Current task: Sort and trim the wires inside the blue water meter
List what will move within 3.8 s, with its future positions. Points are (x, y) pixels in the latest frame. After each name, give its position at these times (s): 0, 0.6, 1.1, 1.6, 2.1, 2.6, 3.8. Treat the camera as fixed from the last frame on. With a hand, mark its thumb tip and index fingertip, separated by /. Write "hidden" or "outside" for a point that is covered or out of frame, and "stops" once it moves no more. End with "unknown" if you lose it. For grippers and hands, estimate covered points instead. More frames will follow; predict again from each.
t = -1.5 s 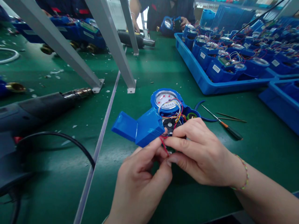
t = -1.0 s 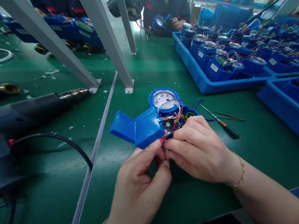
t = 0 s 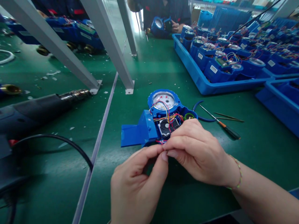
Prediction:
right hand: (170, 152)/(165, 150) (168, 153)/(162, 147) (170, 153)/(163, 149) (169, 150)/(166, 152) (171, 148)/(168, 151) (181, 158)/(180, 163) (170, 155)/(163, 147)

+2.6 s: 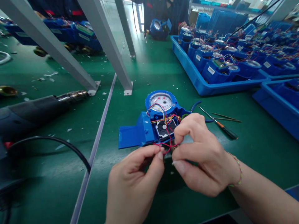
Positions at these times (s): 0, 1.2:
red meter wires: (165, 147) (159, 144)
right hand: (178, 158)/(178, 164) (168, 155)/(161, 148)

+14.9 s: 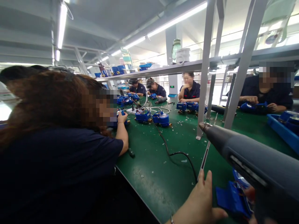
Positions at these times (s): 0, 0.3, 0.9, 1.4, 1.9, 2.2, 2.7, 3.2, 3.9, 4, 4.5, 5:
blue water meter: (244, 190) (244, 190) (244, 190) (244, 190) (244, 190) (250, 179) (278, 179) (276, 174) (280, 175) (279, 174) (282, 176) (273, 174)
blue L-shaped plastic cover: (232, 200) (232, 200) (232, 200) (232, 200) (232, 200) (232, 200) (252, 174) (257, 174) (263, 182) (262, 181) (264, 183) (254, 175)
dark gray heat gun: hidden (200, 139) (178, 146) (206, 134) stops
red meter wires: hidden hidden hidden hidden (250, 206) (250, 206) (250, 206) (250, 206) outside outside outside outside
left hand: outside/(208, 173) (204, 214)/(193, 180) (151, 115)/(152, 112) (160, 149)/(165, 151) (176, 188)/(174, 175) (231, 190)/(225, 173) (261, 190)/(252, 162) (285, 185)/(255, 163) (289, 198)/(258, 163) (288, 197)/(257, 162) (292, 201)/(255, 160) (281, 186)/(245, 155)

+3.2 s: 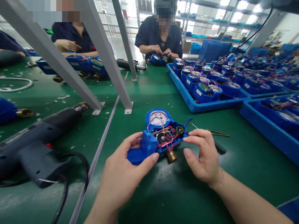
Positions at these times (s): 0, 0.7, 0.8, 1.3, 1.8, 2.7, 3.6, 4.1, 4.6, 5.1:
blue L-shaped plastic cover: (143, 149) (148, 153) (147, 153) (148, 154) (141, 151) (144, 152) stops
red meter wires: (168, 146) (174, 150) (174, 150) (173, 150) (166, 145) (166, 148) (169, 152) stops
left hand: (156, 152)/(141, 137) (161, 160)/(142, 137) (160, 159)/(142, 136) (162, 161)/(139, 134) (155, 153)/(132, 133) (158, 155)/(135, 134) (158, 160)/(133, 132) (157, 157)/(132, 132) (157, 158)/(134, 132) (159, 160)/(135, 133)
right hand: (186, 152)/(184, 140) (171, 156)/(169, 157) (171, 157)/(171, 156) (171, 159)/(174, 160) (174, 183)/(177, 188) (169, 158)/(168, 158) (172, 163)/(166, 161) (172, 161)/(169, 157) (170, 162)/(165, 161) (169, 164)/(164, 162)

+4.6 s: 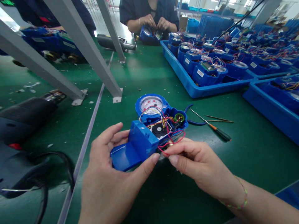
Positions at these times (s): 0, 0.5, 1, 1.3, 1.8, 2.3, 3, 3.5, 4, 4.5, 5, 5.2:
blue L-shaped plastic cover: (135, 147) (135, 149) (137, 149) (137, 149) (137, 149) (138, 149) (138, 149) (137, 148) (144, 157) (160, 168) (143, 155) (147, 156)
red meter wires: (167, 149) (167, 150) (167, 150) (167, 150) (168, 150) (168, 149) (170, 147) (171, 146) (175, 138) (180, 133) stops
left hand: (153, 155)/(119, 125) (155, 157)/(120, 126) (156, 156)/(124, 126) (156, 156)/(123, 125) (158, 157)/(125, 128) (155, 155)/(125, 126) (155, 156)/(125, 127) (153, 153)/(120, 128) (152, 164)/(142, 147) (157, 167)/(168, 189) (159, 153)/(136, 125) (165, 156)/(139, 127)
right hand: (169, 160)/(162, 159) (168, 162)/(162, 161) (167, 166)/(163, 165) (166, 166)/(163, 166) (165, 165)/(164, 167) (166, 162)/(167, 168) (168, 158)/(168, 161) (172, 168)/(169, 163) (168, 155)/(169, 159) (178, 152)/(175, 156) (194, 119)/(187, 120) (185, 127)/(186, 101)

